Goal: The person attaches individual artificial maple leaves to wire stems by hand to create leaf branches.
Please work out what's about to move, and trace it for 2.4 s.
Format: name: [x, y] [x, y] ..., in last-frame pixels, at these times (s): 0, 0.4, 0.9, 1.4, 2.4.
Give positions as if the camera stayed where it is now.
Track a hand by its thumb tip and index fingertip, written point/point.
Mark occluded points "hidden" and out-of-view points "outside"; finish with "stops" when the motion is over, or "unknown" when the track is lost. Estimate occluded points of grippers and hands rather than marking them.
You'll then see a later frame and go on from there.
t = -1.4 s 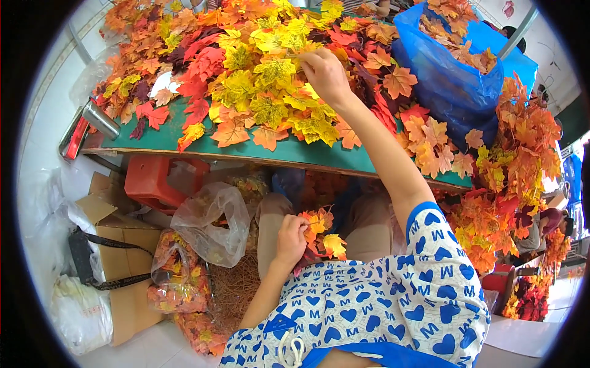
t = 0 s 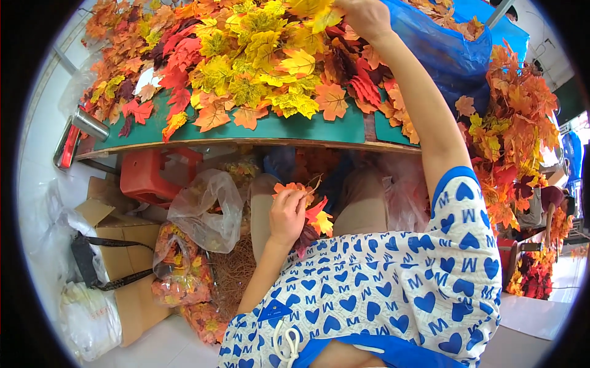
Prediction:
wire branch with orange, red and yellow maple leaves: [309, 213] [302, 202] [315, 206] [318, 205] [320, 203]
yellow maple leaf with green veins: [324, 17] [375, 84] [352, 185] [353, 187] [354, 194]
left hand: [304, 199]/[303, 195] [302, 201]/[306, 193] [320, 206]/[325, 200] [322, 206]/[328, 199] [323, 209]/[325, 203]
right hand: [348, 6]/[340, 1] [335, 89]/[332, 91] [331, 189]/[333, 183] [334, 188]/[334, 184] [330, 196]/[330, 191]

